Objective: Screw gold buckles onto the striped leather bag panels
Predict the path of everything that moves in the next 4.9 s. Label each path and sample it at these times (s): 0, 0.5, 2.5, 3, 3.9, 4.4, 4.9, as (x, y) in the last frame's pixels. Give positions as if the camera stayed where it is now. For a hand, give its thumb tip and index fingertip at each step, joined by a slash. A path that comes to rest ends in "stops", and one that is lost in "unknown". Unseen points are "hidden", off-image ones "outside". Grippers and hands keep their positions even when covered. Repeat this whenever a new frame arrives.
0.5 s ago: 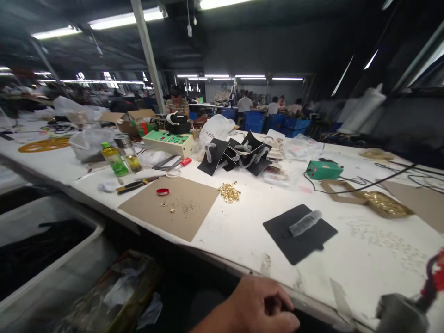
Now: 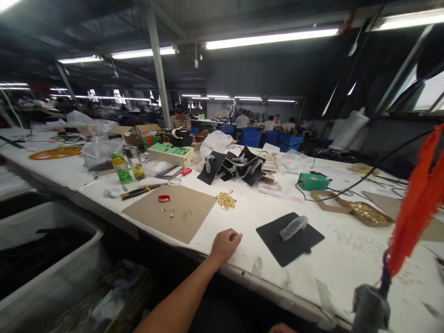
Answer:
black and beige striped bag panel with wrapped handle: (211, 166) (211, 166) (215, 175) (206, 267) (186, 275) (184, 270) (182, 263)
small gold buckle: (171, 216) (171, 216) (171, 216) (171, 216) (171, 218) (186, 211) (204, 203)
left hand: (242, 235)/(240, 243) (245, 242)/(242, 251) (219, 218)/(228, 222) (184, 252)/(191, 245) (166, 273)/(175, 274) unknown

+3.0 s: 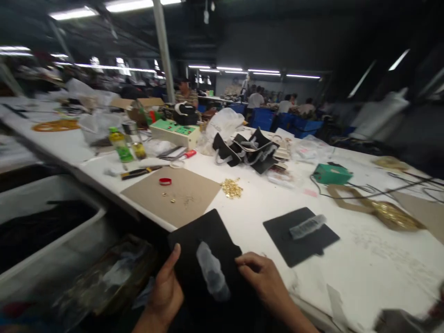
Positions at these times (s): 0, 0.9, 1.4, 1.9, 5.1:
black and beige striped bag panel with wrapped handle: (210, 264) (189, 265) (187, 262) (184, 259) (215, 332)
small gold buckle: (173, 200) (176, 203) (190, 198) (211, 192) outside
left hand: (187, 245)/(195, 237) (168, 263)/(178, 262) unknown
right hand: (242, 269)/(238, 268) (177, 207)/(175, 200) (176, 207)/(174, 208) (209, 194)/(211, 199) outside/(220, 322)

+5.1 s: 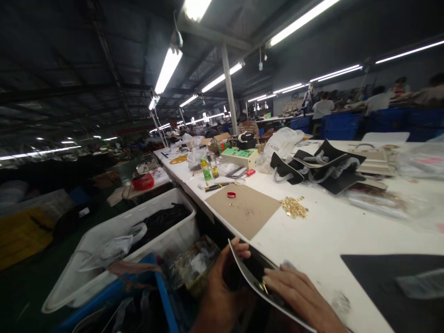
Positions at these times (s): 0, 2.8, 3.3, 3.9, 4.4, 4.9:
black and beige striped bag panel with wrapped handle: (262, 292) hidden (336, 277) (339, 318) (324, 303) (340, 304)

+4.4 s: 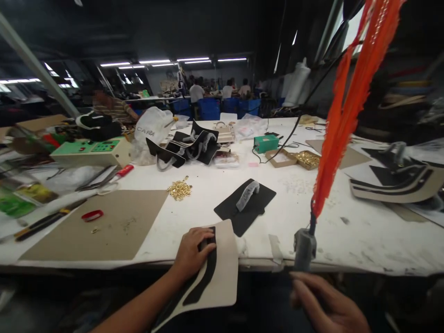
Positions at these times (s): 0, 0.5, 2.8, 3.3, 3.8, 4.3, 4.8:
black and beige striped bag panel with wrapped handle: (208, 273) (217, 262) hidden (223, 243) (220, 273) (220, 285) (221, 292)
right hand: (298, 283)/(290, 278) (259, 212)/(258, 219) unknown

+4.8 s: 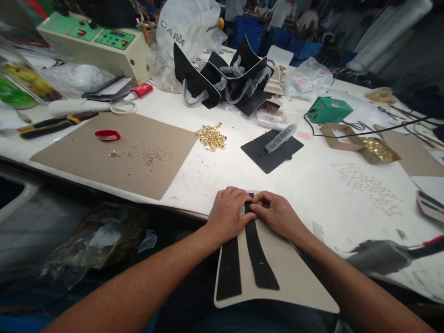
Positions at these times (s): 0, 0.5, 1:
black and beige striped bag panel with wrapped handle: (260, 261) (254, 252) (245, 242)
right hand: (254, 206)/(254, 206) (255, 204)/(257, 210) (374, 265)/(373, 267)

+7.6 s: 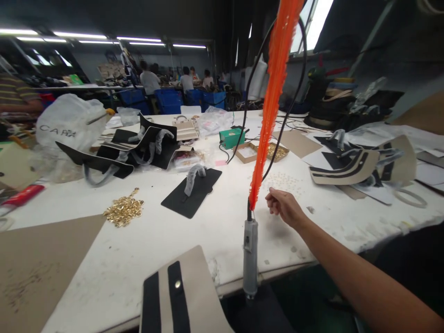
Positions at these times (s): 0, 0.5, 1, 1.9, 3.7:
right hand: (269, 188)/(265, 199) (257, 225)/(263, 246) (277, 225)/(275, 235) outside outside

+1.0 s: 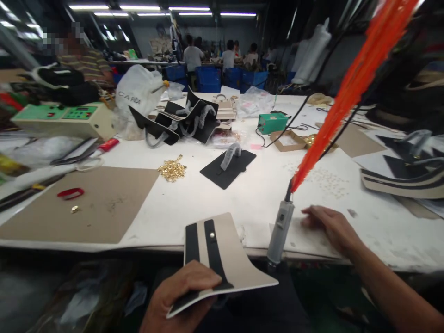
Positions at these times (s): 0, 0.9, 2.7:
black and beige striped bag panel with wrapped handle: (215, 257) outside (135, 298)
left hand: (213, 294)/(219, 294) outside/(134, 301) (116, 297)/(146, 280)
right hand: (309, 210)/(302, 220) (162, 299)/(175, 276) (126, 231)/(125, 223)

